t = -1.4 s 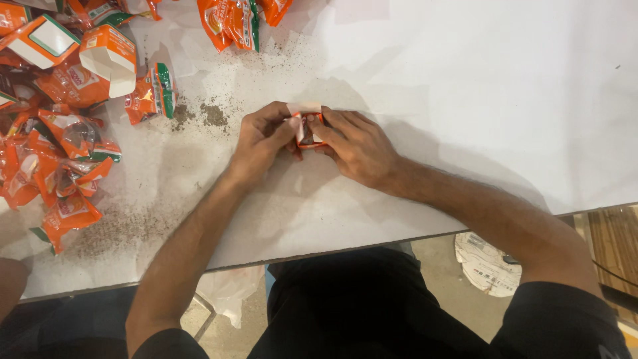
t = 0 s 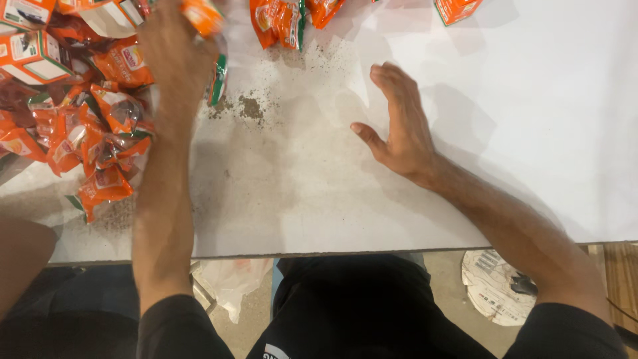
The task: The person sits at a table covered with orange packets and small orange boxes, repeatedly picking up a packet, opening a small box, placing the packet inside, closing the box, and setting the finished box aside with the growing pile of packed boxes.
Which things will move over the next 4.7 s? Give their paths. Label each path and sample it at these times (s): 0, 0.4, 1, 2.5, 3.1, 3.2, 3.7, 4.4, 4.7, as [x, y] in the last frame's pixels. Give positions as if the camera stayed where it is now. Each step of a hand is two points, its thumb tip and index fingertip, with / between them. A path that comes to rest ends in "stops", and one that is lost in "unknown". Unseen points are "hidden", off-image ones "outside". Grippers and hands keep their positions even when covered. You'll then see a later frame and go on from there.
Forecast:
small orange box: [200, 16] [348, 118] [358, 138] [338, 135] [336, 129] [336, 130] [343, 139] [344, 125] [463, 18]
orange plastic packet: [213, 82] [203, 65] [349, 135] [346, 129] [341, 129] [340, 132] hidden hidden hidden
small orange box: [112, 16] [112, 16] [112, 16] [112, 16] [112, 16] [112, 16] [112, 16] [112, 16] [142, 17]
left hand: [209, 37]/[189, 7] [265, 98]/[257, 73] [336, 160]/[331, 157] [330, 152]/[321, 110] [323, 138]/[329, 119] [317, 128]/[328, 121] [343, 158]/[343, 133] [307, 152]/[317, 127] [98, 28]/outside
right hand: [350, 127]/[375, 73] [346, 148]/[349, 105] [349, 158]/[343, 119] [344, 153]/[356, 113] [342, 157]/[339, 130] [342, 158]/[340, 130] [345, 153]/[356, 129] [352, 141]/[362, 97] [347, 124]/[367, 75]

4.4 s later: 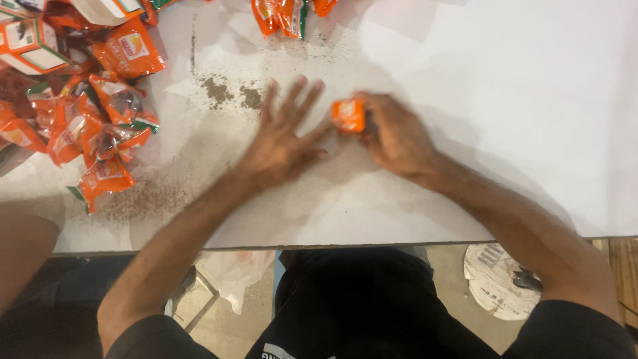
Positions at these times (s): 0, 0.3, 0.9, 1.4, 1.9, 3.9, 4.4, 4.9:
small orange box: [349, 116] outside hidden hidden hidden hidden hidden hidden
small orange box: [108, 9] [141, 2] [358, 116] [367, 126] [351, 125] [421, 41] hidden hidden
orange plastic packet: [280, 17] [280, 17] [288, 40] [346, 125] [346, 125] hidden hidden hidden
small orange box: hidden hidden hidden hidden hidden hidden [271, 28] [366, 101]
orange plastic packet: [324, 6] [324, 6] [324, 6] [324, 6] [324, 6] [324, 6] [324, 6] outside
left hand: [311, 144]/[321, 118] [96, 15]/outside [286, 52]/[299, 24] [342, 148]/[349, 127] [341, 122]/[330, 102] unknown
right hand: [357, 132]/[368, 86] [353, 115]/[374, 62] [355, 141]/[358, 102] [352, 152]/[360, 112] [348, 151]/[358, 108] [377, 98]/[410, 43] [361, 121]/[361, 97] [363, 116]/[378, 65]

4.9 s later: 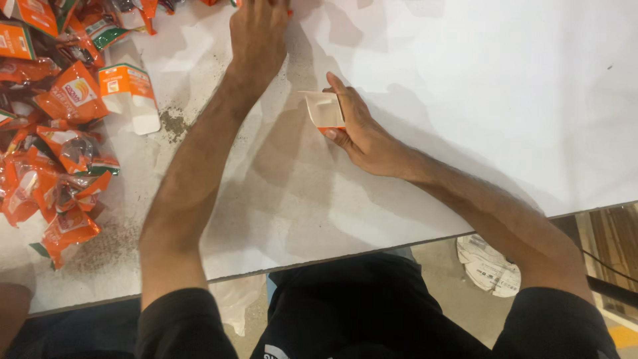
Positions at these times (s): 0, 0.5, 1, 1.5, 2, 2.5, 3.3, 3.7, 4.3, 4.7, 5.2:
small orange box: [326, 113] [335, 134] [315, 126] [306, 130] [314, 135] [315, 129] [462, 26] stops
orange plastic packet: [269, 6] [316, 120] [313, 127] [305, 133] hidden hidden hidden hidden hidden hidden hidden
small orange box: hidden hidden [114, 124] [114, 124] [114, 124] [114, 124] [298, 95] [327, 104] [323, 135] [309, 138] [307, 141]
orange plastic packet: hidden hidden hidden hidden hidden hidden hidden outside [312, 142] [306, 140] [307, 142]
left hand: [278, 24]/[284, 2] [321, 150]/[317, 141] [309, 126]/[295, 103] [291, 124]/[303, 124] [326, 158]/[316, 128] [323, 157]/[304, 152] [311, 93]/[311, 70] [245, 9]/outside [311, 164]/[308, 141] [309, 135]/[294, 116] [289, 137]/[304, 129]
right hand: [322, 130]/[330, 77] [318, 154]/[316, 116] [318, 153]/[315, 107] [320, 151]/[310, 127] [325, 149]/[330, 117] [323, 151]/[323, 108] [322, 127]/[323, 77] [322, 134]/[324, 92] [319, 164]/[318, 123] [318, 165]/[319, 119] [317, 164]/[316, 140]

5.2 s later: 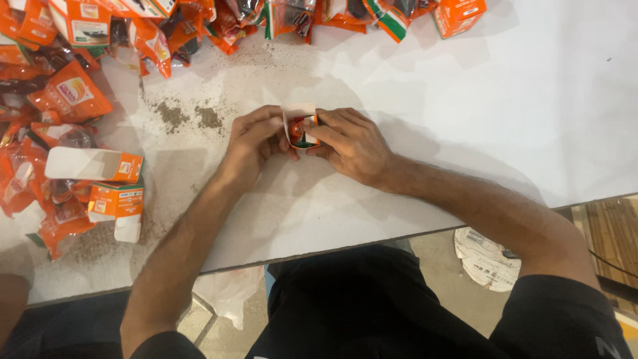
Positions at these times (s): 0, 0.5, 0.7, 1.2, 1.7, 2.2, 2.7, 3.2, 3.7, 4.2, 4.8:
small orange box: [302, 130] [301, 130] [307, 137] [305, 131] [391, 60] stops
small orange box: [116, 203] [116, 203] [116, 203] [116, 203] [220, 169] [299, 144] [301, 143] [323, 146] [313, 145] [299, 147] [304, 150]
orange plastic packet: hidden hidden hidden hidden hidden hidden [181, 100] [301, 152] [309, 147] [296, 144] hidden
left hand: [284, 127]/[299, 119] [302, 127]/[298, 116] [311, 157]/[306, 130] [302, 164]/[300, 142] [229, 185]/[221, 177] [180, 75]/[167, 52] [190, 121]/[172, 78] [293, 165]/[289, 154] [302, 148]/[295, 141] [298, 148]/[292, 138] [302, 165]/[304, 141]
right hand: [313, 155]/[311, 129] [312, 154]/[316, 130] [317, 153]/[327, 126] [319, 152]/[312, 112] [294, 196]/[279, 130] [304, 168]/[297, 124] [307, 168]/[303, 122] [311, 169]/[305, 131] [310, 172]/[309, 131] [312, 170]/[304, 135] [316, 166]/[323, 137]

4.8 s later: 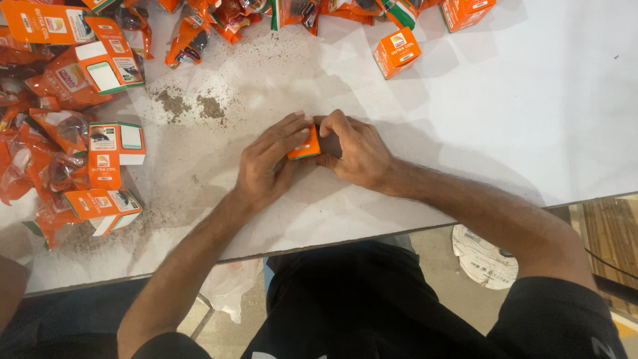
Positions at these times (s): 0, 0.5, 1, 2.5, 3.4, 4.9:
small orange box: [305, 143] [307, 137] [380, 17] stops
small orange box: [115, 150] [115, 150] [113, 133] [313, 136] [305, 131] [477, 34]
orange plastic packet: [188, 40] [188, 40] [188, 40] [309, 134] [306, 138] hidden
left hand: [303, 157]/[305, 132] [309, 164]/[308, 149] [149, 135]/[111, 112] [298, 129]/[282, 101] [304, 126]/[302, 116] outside
right hand: [317, 159]/[325, 130] [314, 156]/[326, 118] [321, 129]/[313, 81] [311, 162]/[313, 120] [316, 157]/[319, 137] [356, 77]/[344, 55]

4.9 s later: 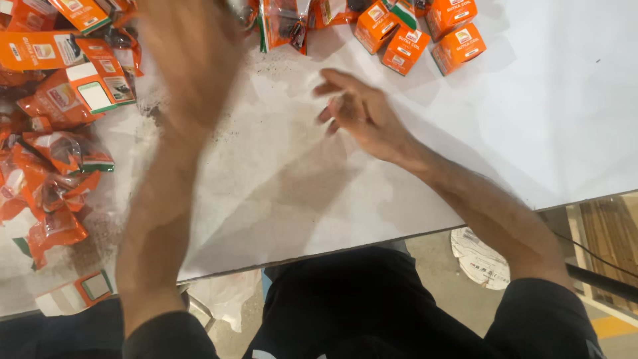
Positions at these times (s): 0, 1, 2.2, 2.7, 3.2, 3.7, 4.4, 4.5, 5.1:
small orange box: hidden [317, 139] [296, 141] [299, 143] [306, 128] [429, 31] stops
small orange box: hidden hidden hidden hidden hidden [155, 17] [301, 127] [304, 129] [304, 135]
orange plastic packet: hidden hidden hidden hidden hidden hidden [264, 69] [249, 101] [302, 137]
left hand: [238, 18]/outside [298, 165]/[297, 147] [284, 136]/[290, 128] [299, 157]/[297, 145] [282, 154]/[287, 128] [227, 36]/outside [262, 80]/[255, 49] [258, 120]/[241, 95] [299, 138]/[301, 122]
right hand: [342, 94]/[330, 71] [311, 166]/[306, 125] [306, 162]/[310, 145] [309, 161]/[314, 120] [317, 143]/[303, 97] [314, 125]/[323, 68] [310, 150]/[309, 110] [311, 154]/[309, 116] [311, 157]/[303, 113]

